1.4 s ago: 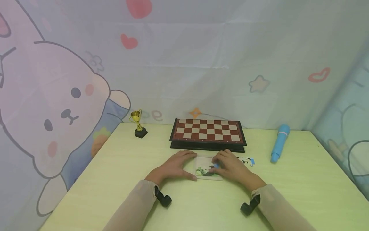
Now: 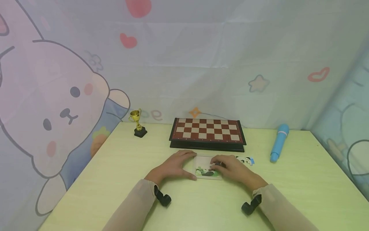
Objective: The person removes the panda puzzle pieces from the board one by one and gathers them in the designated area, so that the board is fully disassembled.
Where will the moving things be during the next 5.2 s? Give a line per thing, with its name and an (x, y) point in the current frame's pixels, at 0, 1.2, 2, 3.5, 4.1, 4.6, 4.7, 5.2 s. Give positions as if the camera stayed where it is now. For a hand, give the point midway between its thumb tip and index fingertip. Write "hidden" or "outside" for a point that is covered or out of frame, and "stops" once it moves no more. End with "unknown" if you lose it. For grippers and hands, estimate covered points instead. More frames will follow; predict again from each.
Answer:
blue and black puzzle piece: (219, 164) (253, 166) (253, 170) stops
right hand: (208, 163) (243, 163) (245, 164) (197, 167) stops

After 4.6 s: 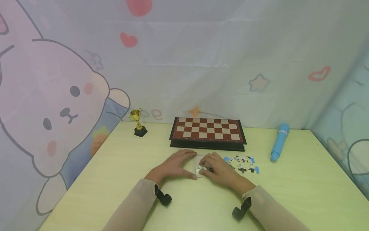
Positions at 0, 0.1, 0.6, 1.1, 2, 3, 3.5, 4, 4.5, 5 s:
green corner puzzle piece: (200, 170) (200, 170) (201, 170) (201, 168) (208, 170) (231, 179) stops
right hand: (198, 165) (198, 165) (197, 165) (197, 166) (208, 165) (225, 173) stops

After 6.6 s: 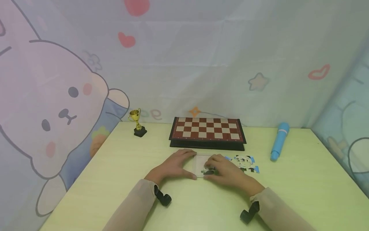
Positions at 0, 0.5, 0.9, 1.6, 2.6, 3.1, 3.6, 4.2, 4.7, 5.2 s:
black panda body puzzle piece: (209, 172) (208, 172) (208, 171) (208, 170) (209, 169) (224, 165) (244, 177) (246, 180) stops
right hand: (202, 169) (202, 169) (202, 167) (200, 166) (201, 166) (217, 161) (236, 171) (240, 175) (236, 171) (212, 166)

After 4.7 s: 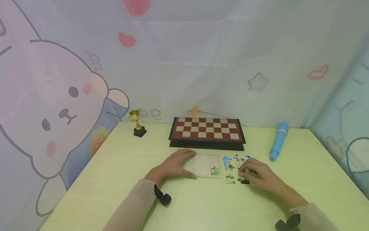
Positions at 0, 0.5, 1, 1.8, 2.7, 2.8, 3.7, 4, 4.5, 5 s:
green and blue corner puzzle piece: (215, 171) (215, 171) (215, 170) (215, 170) (214, 169) (214, 169) (223, 168) (239, 167) (258, 176) (260, 180)
right hand: (235, 171) (212, 166) (209, 167) (210, 167) (209, 165) (210, 165) (218, 164) (231, 164) (251, 170) (253, 173)

